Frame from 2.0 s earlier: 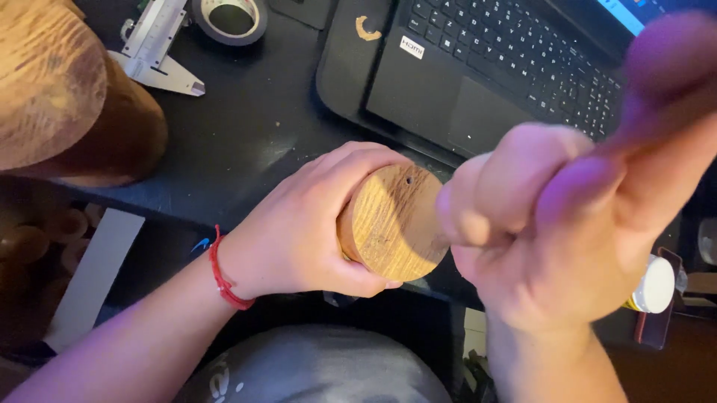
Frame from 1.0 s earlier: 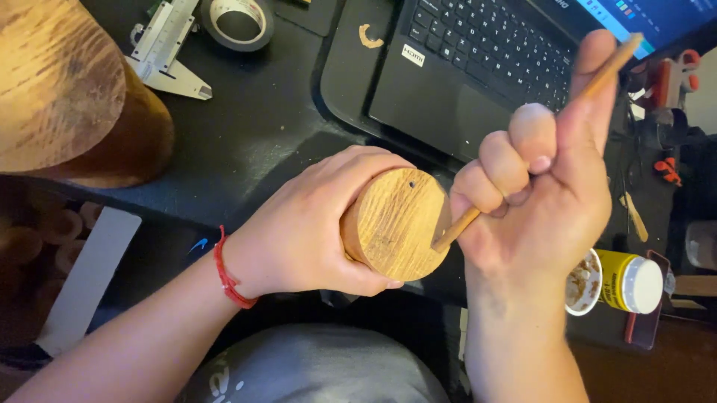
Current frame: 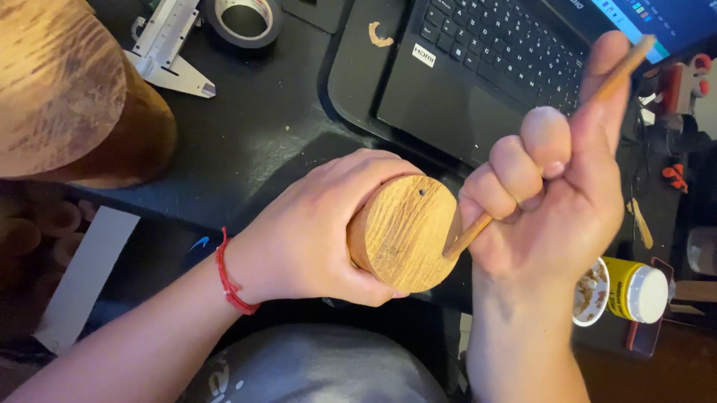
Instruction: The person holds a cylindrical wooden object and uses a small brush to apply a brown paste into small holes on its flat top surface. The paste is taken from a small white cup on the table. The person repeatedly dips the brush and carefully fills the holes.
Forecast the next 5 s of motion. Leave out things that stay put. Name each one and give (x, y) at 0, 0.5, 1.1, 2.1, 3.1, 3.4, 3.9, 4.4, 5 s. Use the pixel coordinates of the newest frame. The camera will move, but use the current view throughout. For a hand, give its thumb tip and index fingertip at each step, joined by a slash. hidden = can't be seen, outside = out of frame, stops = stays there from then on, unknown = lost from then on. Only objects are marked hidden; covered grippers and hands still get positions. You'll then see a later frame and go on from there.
thin wooden applicator stick: (543, 157) (582, 177) (600, 239) (513, 294) (531, 274) (516, 288) (523, 293) (516, 314) (519, 317)
right hand: (594, 110)/(622, 45) (648, 143)/(700, 61) (685, 261)/outside (498, 297)/(482, 266) (502, 252)/(515, 264) (483, 273)/(488, 271) (505, 287)/(493, 264) (482, 300)/(485, 278) (490, 314)/(484, 295)

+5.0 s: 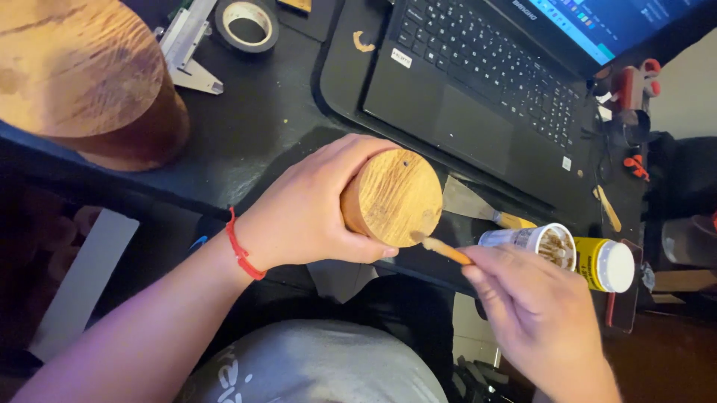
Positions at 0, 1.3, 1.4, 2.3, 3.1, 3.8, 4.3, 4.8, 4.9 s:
thin wooden applicator stick: (493, 274) (485, 270) (489, 267) (461, 300) (476, 286) (447, 241) (470, 223) (466, 214) (465, 209)
right hand: (468, 274)/(463, 259) (458, 268)/(453, 245) (463, 267)/(460, 248) (464, 293)/(438, 290) (473, 285)/(459, 257) (444, 253)/(441, 206) (466, 234)/(470, 194) (460, 214)/(451, 198) (456, 203)/(441, 182)

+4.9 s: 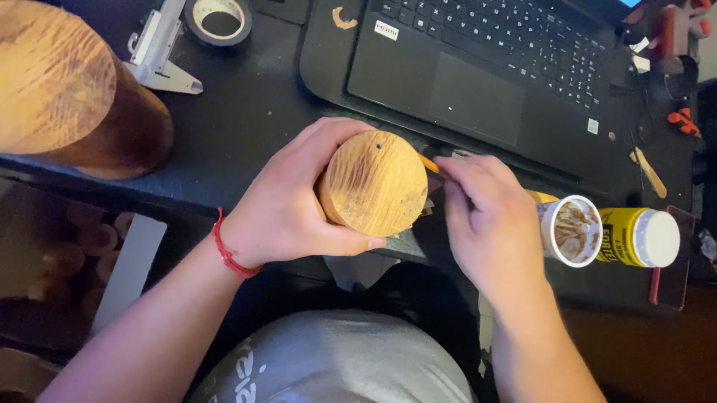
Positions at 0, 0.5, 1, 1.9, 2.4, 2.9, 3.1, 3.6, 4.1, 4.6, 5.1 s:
thin wooden applicator stick: (465, 188) (485, 196) (496, 220) (480, 265) (464, 274) (485, 247) (484, 197) (466, 182) (489, 175) (514, 166) (515, 162)
right hand: (454, 182)/(437, 161) (484, 195)/(466, 169) (505, 223)/(466, 202) (469, 263)/(451, 241) (453, 274)/(434, 250) (484, 258)/(458, 228) (493, 198)/(463, 180) (456, 176)/(435, 159) (490, 170)/(451, 157) (486, 145)/(453, 157) (465, 164)/(439, 148)

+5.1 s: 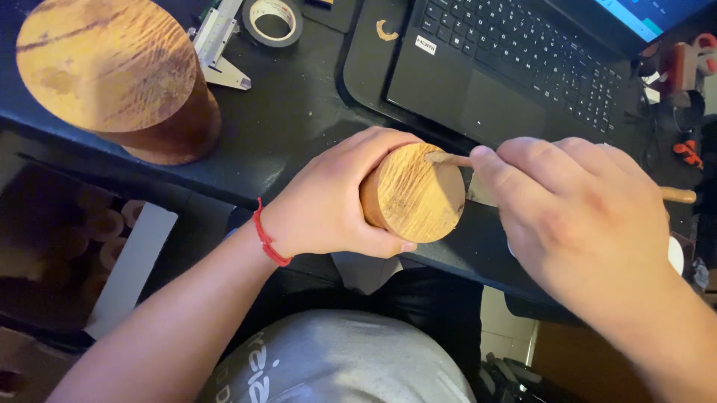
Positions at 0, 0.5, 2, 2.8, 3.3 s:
thin wooden applicator stick: (555, 176) (539, 170) (558, 120) (542, 136) (520, 178)
right hand: (504, 174)/(482, 158) (505, 161)/(470, 153) (483, 141)/(483, 157) (507, 148)/(474, 144) (488, 176)/(467, 164)

